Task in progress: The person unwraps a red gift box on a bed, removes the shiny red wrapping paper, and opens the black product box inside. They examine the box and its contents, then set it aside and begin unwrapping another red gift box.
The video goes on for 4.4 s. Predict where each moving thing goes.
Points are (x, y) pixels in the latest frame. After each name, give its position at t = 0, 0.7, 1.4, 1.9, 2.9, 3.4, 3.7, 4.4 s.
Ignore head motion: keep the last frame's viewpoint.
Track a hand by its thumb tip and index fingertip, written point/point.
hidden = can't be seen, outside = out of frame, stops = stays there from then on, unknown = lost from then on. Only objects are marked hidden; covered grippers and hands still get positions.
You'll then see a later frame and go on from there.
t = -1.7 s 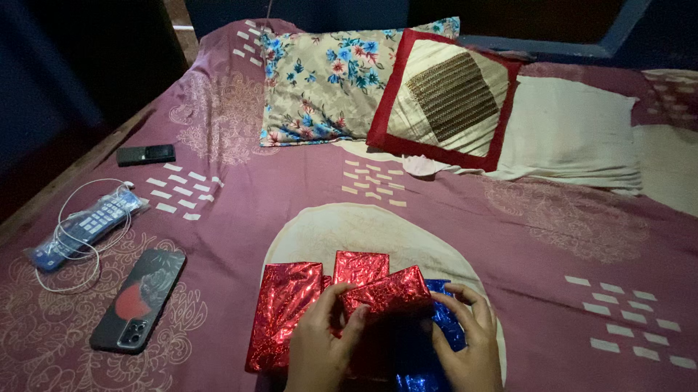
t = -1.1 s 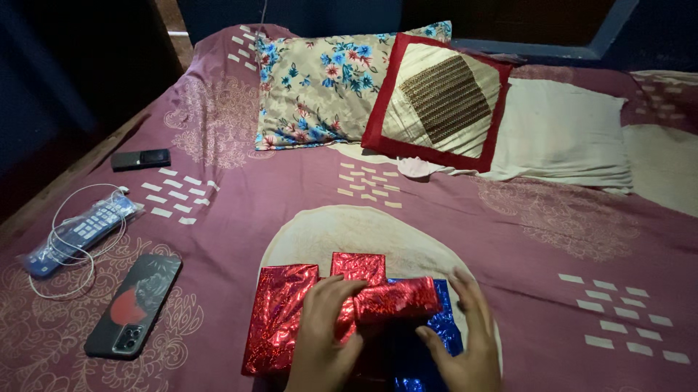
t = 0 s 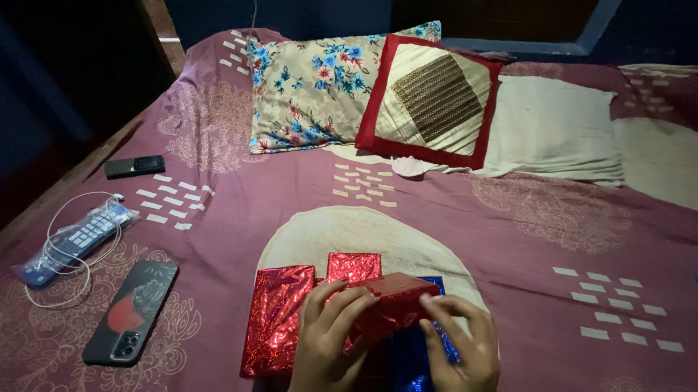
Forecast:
small shiny red wrapped gift box: (390, 307) (380, 300) (374, 320) (379, 322) (351, 318) (374, 326) (371, 324) (345, 320)
left hand: (368, 338)/(371, 295) (373, 333)/(380, 306) (369, 329)/(350, 282) (373, 338)/(363, 294) (338, 295)/(327, 263) (364, 319)/(355, 279) (362, 326)/(340, 278) (356, 343)/(324, 287)
right hand: (420, 323)/(426, 299) (412, 326)/(415, 311) (404, 338)/(433, 302) (406, 338)/(412, 330) (474, 336)/(466, 343) (450, 337)/(456, 343) (435, 336)/(453, 328) (378, 321)/(389, 293)

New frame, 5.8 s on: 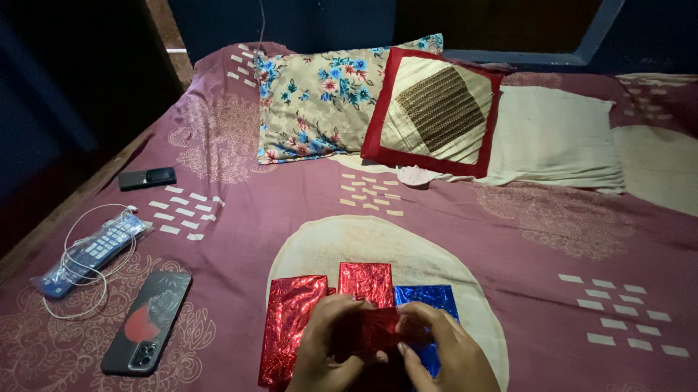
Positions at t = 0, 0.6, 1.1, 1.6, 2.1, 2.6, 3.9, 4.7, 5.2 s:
small shiny red wrapped gift box: (373, 332) (378, 333) (364, 323) (345, 318) stops
left hand: (376, 357)/(358, 304) (380, 358)/(361, 303) (357, 314)/(326, 276) (351, 301)/(335, 271) (362, 324)/(354, 317) (366, 325)/(362, 321) (369, 326)/(374, 317) (373, 346)/(382, 332) (381, 344)/(373, 291)
right hand: (405, 348)/(405, 304) (411, 340)/(415, 302) (396, 361)/(396, 324) (416, 323)/(420, 300) (397, 332)/(389, 318) (390, 337)/(381, 326) (392, 332)/(399, 311) (400, 339)/(393, 323) (397, 345)/(386, 335)

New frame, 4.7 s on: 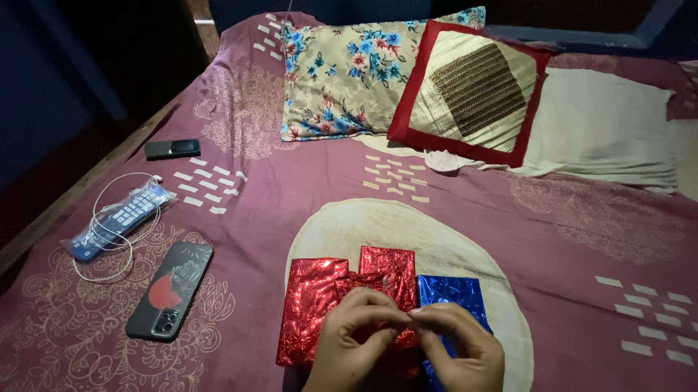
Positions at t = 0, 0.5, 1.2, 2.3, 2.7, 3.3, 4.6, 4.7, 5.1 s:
small shiny red wrapped gift box: (375, 309) (375, 309) (375, 309) (376, 300) (385, 292) stops
left hand: (392, 336)/(403, 322) (403, 335)/(397, 280) (340, 300)/(338, 260) (385, 364)/(363, 265) (397, 348)/(370, 266) (394, 349)/(373, 265) (388, 347)/(377, 267) stops
right hand: (421, 330)/(415, 314) (417, 336)/(406, 325) (401, 376)/(365, 353) (418, 334)/(416, 313) (421, 320)/(419, 302) (418, 313)/(420, 304) (420, 312)/(417, 290) (419, 312)/(417, 287) (423, 312)/(418, 294)

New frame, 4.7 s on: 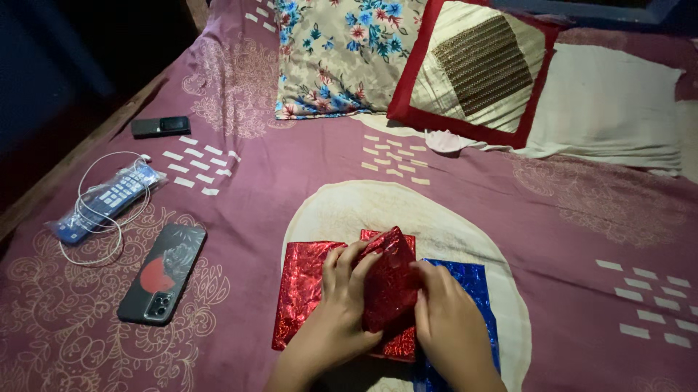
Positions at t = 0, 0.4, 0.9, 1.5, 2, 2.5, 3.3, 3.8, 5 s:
small shiny red wrapped gift box: (387, 281) (387, 280) (387, 285) (387, 287) (387, 284) (388, 283) (377, 283) (374, 279) (376, 262)
left hand: (386, 330)/(376, 251) (383, 333)/(378, 251) (379, 339)/(380, 257) (376, 337)/(387, 264) (381, 336)/(388, 264) (383, 337)/(386, 258) (403, 298)/(401, 293) (387, 289)/(385, 288) (349, 267)/(338, 226)
right hand: (418, 296)/(416, 271) (422, 297)/(418, 278) (415, 294)/(422, 284) (419, 312)/(423, 300) (417, 334)/(419, 326) (431, 307)/(428, 300) (433, 292)/(427, 272) (407, 302)/(404, 279) (416, 293)/(413, 272)

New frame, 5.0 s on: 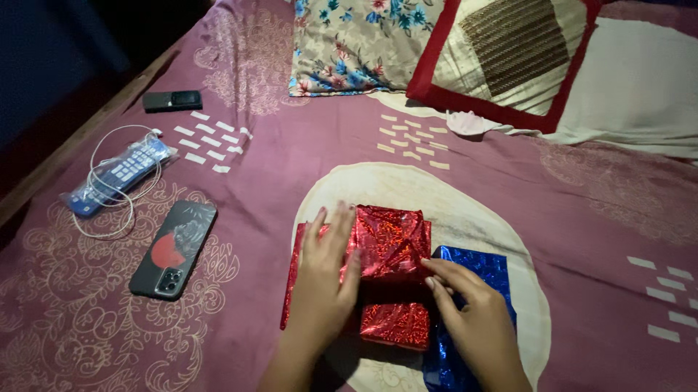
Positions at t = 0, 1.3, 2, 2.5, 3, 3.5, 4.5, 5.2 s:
small shiny red wrapped gift box: (390, 248) (411, 259) (408, 260) (408, 261) (409, 260) (407, 260) (419, 264) (418, 271)
left hand: (362, 252)/(352, 210) (391, 288)/(394, 240) (393, 283)/(391, 233) (390, 287)/(390, 238) (390, 287)/(389, 239) (389, 283)/(387, 238) (385, 286)/(391, 240) (394, 305)/(392, 241)
right hand: (431, 282)/(428, 261) (413, 309)/(411, 278) (411, 300)/(420, 272) (411, 304)/(411, 278) (407, 305)/(409, 274) (408, 309)/(408, 276) (416, 304)/(416, 282) (408, 307)/(407, 280)

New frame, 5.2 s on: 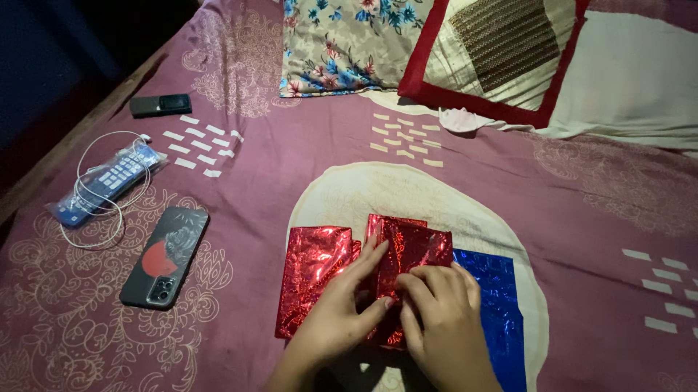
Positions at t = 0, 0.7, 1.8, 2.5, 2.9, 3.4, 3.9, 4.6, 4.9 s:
small shiny red wrapped gift box: (413, 270) (413, 272) (428, 272) (418, 271) stops
left hand: (390, 305)/(386, 241) (390, 304)/(388, 242) (404, 323)/(412, 257) (397, 315)/(395, 246) (402, 317)/(399, 249) (392, 306)/(391, 245) (398, 316)/(394, 246) (409, 313)/(411, 284) (407, 310)/(411, 282)
right hand: (404, 307)/(402, 280) (400, 305)/(401, 281) (415, 306)/(420, 292) (415, 300)/(416, 284) (409, 310)/(418, 292) (427, 303)/(433, 291) (403, 308)/(404, 294) (417, 295)/(419, 290) (423, 289)/(427, 285)

